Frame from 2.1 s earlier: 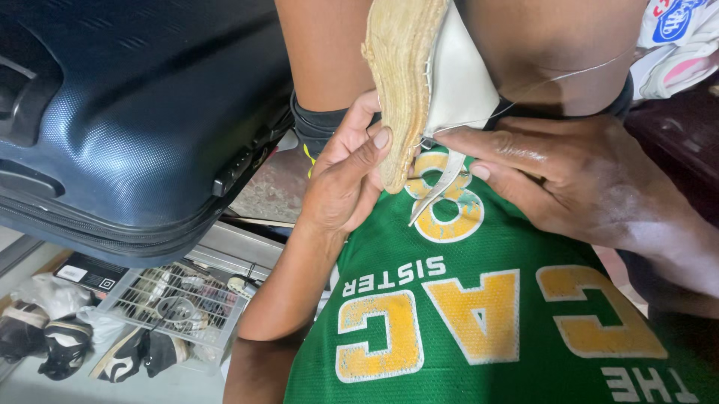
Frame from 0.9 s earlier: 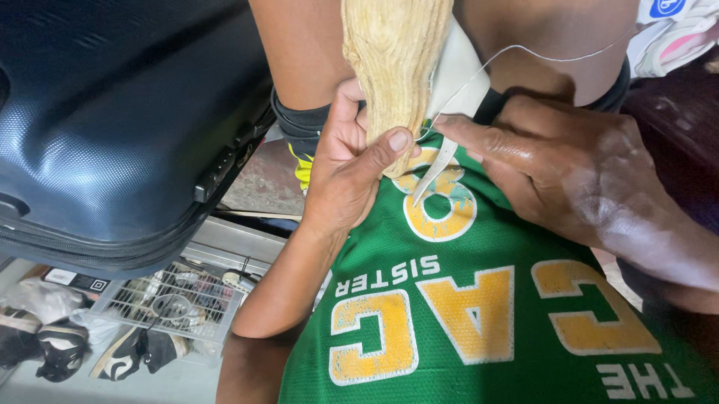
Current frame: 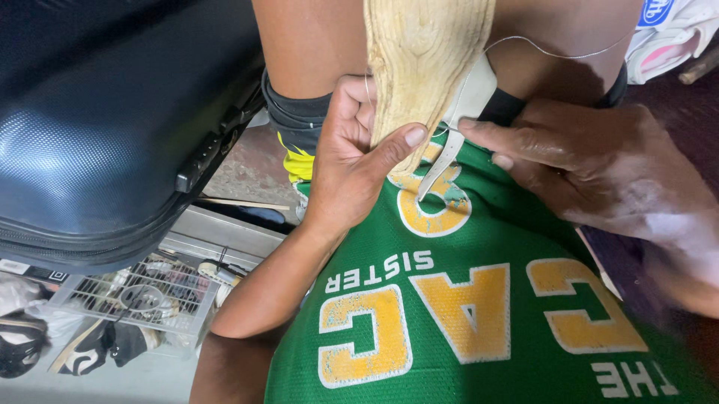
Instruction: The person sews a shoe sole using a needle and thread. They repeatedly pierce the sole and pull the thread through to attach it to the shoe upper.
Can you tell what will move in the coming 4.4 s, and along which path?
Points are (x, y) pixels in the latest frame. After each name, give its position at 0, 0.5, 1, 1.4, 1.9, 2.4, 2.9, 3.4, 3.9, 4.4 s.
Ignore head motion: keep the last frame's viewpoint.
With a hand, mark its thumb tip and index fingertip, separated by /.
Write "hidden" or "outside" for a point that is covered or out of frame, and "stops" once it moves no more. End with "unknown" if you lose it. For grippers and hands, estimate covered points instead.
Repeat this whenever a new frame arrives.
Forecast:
white sandal with tan sole: (425, 47) (438, 53) (437, 49) (439, 53) (447, 54) (450, 62) (457, 57) (450, 59) (469, 61) (450, 62)
wooden-handled sewing awl: hidden (500, 153) (486, 140) (486, 143) (486, 145) (486, 146) (503, 141) (495, 137) (506, 136) (500, 133)
white thread: (492, 45) (505, 48) (506, 45) (507, 49) (518, 48) (524, 55) (531, 51) (527, 55) (547, 42) (529, 37)
left hand: (420, 131)/(396, 100) (428, 140)/(409, 112) (426, 135)/(408, 116) (427, 137)/(412, 112) (434, 136)/(414, 126) (436, 145)/(409, 137) (429, 143)/(414, 135) (430, 137)/(429, 111) (416, 123)/(429, 115) (411, 137)/(417, 137)
right hand: (515, 165)/(476, 124) (514, 178)/(473, 127) (523, 160)/(485, 124) (519, 163)/(482, 129) (541, 179)/(494, 134) (519, 169)/(479, 130) (519, 164)/(499, 134) (510, 154)/(491, 125) (526, 152)/(498, 118) (510, 154)/(488, 116)

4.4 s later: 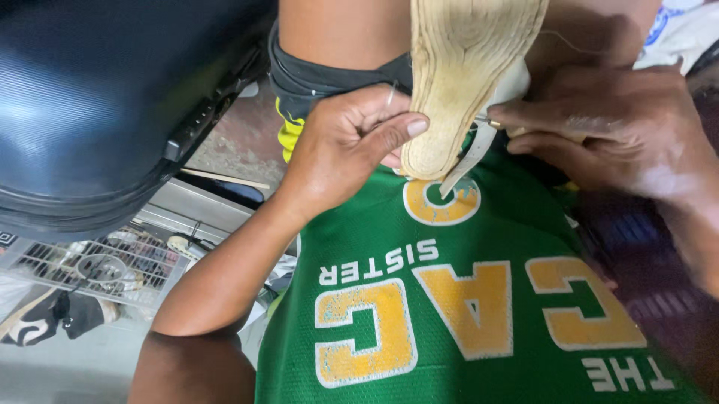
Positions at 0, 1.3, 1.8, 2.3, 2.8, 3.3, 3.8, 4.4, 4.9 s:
white sandal with tan sole: (470, 47) (470, 63) (470, 64) (487, 50) (504, 44) (508, 54) (492, 41) (480, 46) (483, 46)
wooden-handled sewing awl: (508, 128) (508, 139) (499, 140) (530, 132) (529, 131) (538, 133) (545, 127) (504, 124) (528, 126)
white thread: (553, 33) (550, 53) (549, 54) (569, 39) (597, 31) (599, 38) (594, 21) (581, 51) (574, 62)
left hand: (420, 123)/(423, 123) (419, 157)/(401, 100) (416, 160)/(400, 96) (416, 155)/(414, 91) (445, 136)/(424, 104) (444, 139)/(437, 108) (443, 130)/(437, 101) (432, 131)/(432, 94) (433, 135)/(433, 102)
right hand: (513, 151)/(499, 109) (537, 152)/(514, 122) (506, 156)/(495, 126) (507, 151)/(510, 114) (498, 146)/(537, 129) (497, 154)/(557, 128) (522, 155)/(563, 109) (492, 138)/(512, 111) (512, 157)/(526, 113)

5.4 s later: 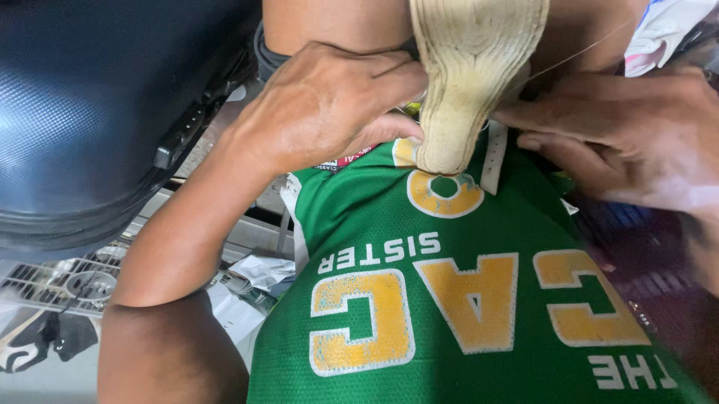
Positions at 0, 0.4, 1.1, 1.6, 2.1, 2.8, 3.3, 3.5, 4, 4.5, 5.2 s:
white sandal with tan sole: (476, 43) (478, 47) (482, 45) (543, 6) outside (509, 39) (506, 45) (487, 41) (493, 49) (495, 48) (489, 40)
wooden-handled sewing awl: (508, 127) (513, 131) (530, 128) (553, 102) (561, 93) (524, 121) (529, 121) (538, 117) (517, 122) (508, 120) (523, 118)
white thread: (555, 65) (557, 60) (563, 60) (461, 73) (464, 100) (580, 48) (584, 50) (562, 48) (569, 55) (578, 55) (572, 60)
left hand: (419, 142)/(409, 93) (421, 144)/(412, 90) (420, 144)/(407, 93) (466, 144)/(441, 94) (508, 150)/(469, 88) (454, 142)/(430, 108) (446, 142)/(441, 106) (444, 139)/(431, 107) (441, 145)/(435, 111) (443, 142)/(446, 103) (430, 139)/(426, 103)
right hand: (536, 152)/(504, 115) (510, 150)/(482, 110) (513, 153)/(515, 118) (557, 103)/(549, 95) (564, 90)/(546, 80) (493, 139)/(511, 111) (491, 139)/(543, 122) (508, 151)/(534, 98) (528, 140)/(514, 102) (497, 139)/(540, 127) (552, 143)/(515, 103)

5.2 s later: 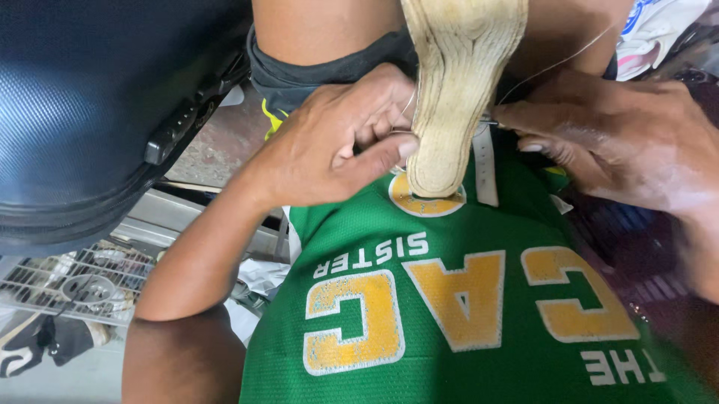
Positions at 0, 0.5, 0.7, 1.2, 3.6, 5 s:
white sandal with tan sole: (463, 54) (459, 62) (456, 63) (454, 63) (491, 23) (457, 36)
wooden-handled sewing awl: (506, 127) (500, 136) (496, 137) (496, 138) (528, 116) (491, 118)
white thread: (544, 72) (537, 77) (533, 78) (536, 77) (374, 25) (385, 105)
left hand: (411, 148)/(406, 114) (415, 155)/(410, 124) (412, 156)/(412, 117) (412, 161)/(419, 99) unknown
right hand: (534, 151)/(497, 113) (540, 152)/(502, 125) (527, 144)/(494, 120) (518, 154)/(489, 124) (536, 120)/(531, 100) (495, 139)/(485, 102)

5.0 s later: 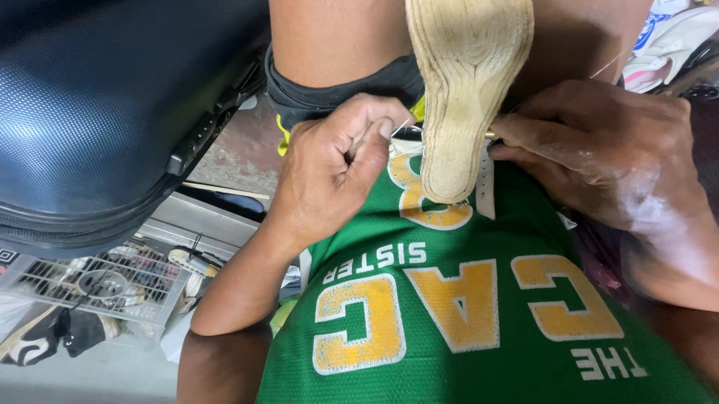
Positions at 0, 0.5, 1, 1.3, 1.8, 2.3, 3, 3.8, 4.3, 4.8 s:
wooden-handled sewing awl: (499, 138) (498, 137) (495, 138) (500, 143) (513, 145) (495, 149) (496, 148) (497, 147) (555, 142) (513, 147)
white thread: (400, 127) (414, 129) (413, 131) (414, 133) (426, 136) (422, 129) (601, 80) (596, 78) (511, 138) (541, 95)
left hand: (386, 124)/(399, 117) (399, 141)/(407, 123) (395, 138)/(402, 122) (398, 139)/(407, 124) (408, 141)/(418, 134) (444, 142)/(431, 126) (442, 143)/(442, 117) (447, 140)/(451, 112) (445, 137)/(443, 120) (444, 137)/(433, 131)
right hand: (502, 157)/(494, 124) (496, 154)/(497, 121) (491, 146)/(501, 128) (485, 160)/(493, 127) (499, 170)/(547, 153) (503, 175)/(511, 136) (494, 176)/(517, 144) (502, 170)/(508, 143) (513, 178)/(563, 149) (533, 166)/(506, 146)

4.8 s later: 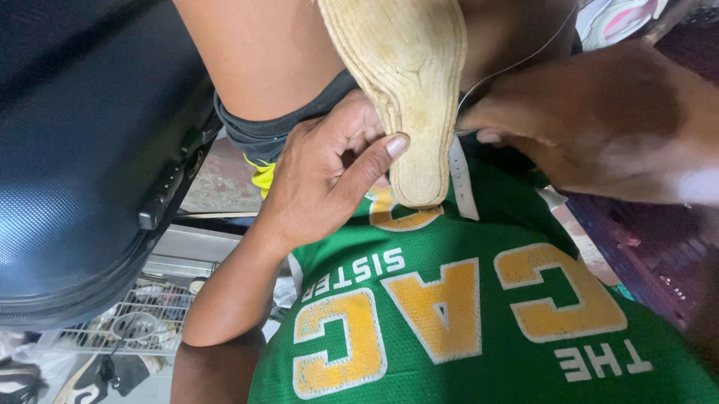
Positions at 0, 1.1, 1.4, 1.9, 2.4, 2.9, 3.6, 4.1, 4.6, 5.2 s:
white sandal with tan sole: (404, 65) (393, 61) (385, 55) (382, 47) (381, 47) (382, 59) (390, 58) (396, 50) (394, 57) (415, 60)
wooden-handled sewing awl: (483, 130) (594, 104) (635, 95) (637, 93) (619, 118) (601, 143) hidden hidden (546, 170) (493, 144)
white thread: (483, 82) (472, 132) (469, 133) (477, 116) (476, 107) (482, 155) (509, 130) (476, 126) (479, 122) (468, 122)
left hand: (400, 140)/(391, 134) (371, 150)/(335, 127) (480, 180)/(464, 141) (473, 148)/(468, 128) (455, 142)/(455, 123) (449, 177)/(474, 99) (481, 198)/(500, 67) (486, 192)/(491, 57) (477, 185)/(473, 58) (372, 158)/(368, 135)
right hand: (506, 146)/(476, 130) (538, 138)/(584, 132) (519, 132)/(570, 122) (501, 112)/(549, 103) (465, 205)/(478, 142) (529, 171)/(524, 160) (556, 86)/(554, 72) (586, 50)/(584, 31) (515, 153)/(519, 115) (429, 178)/(472, 84)

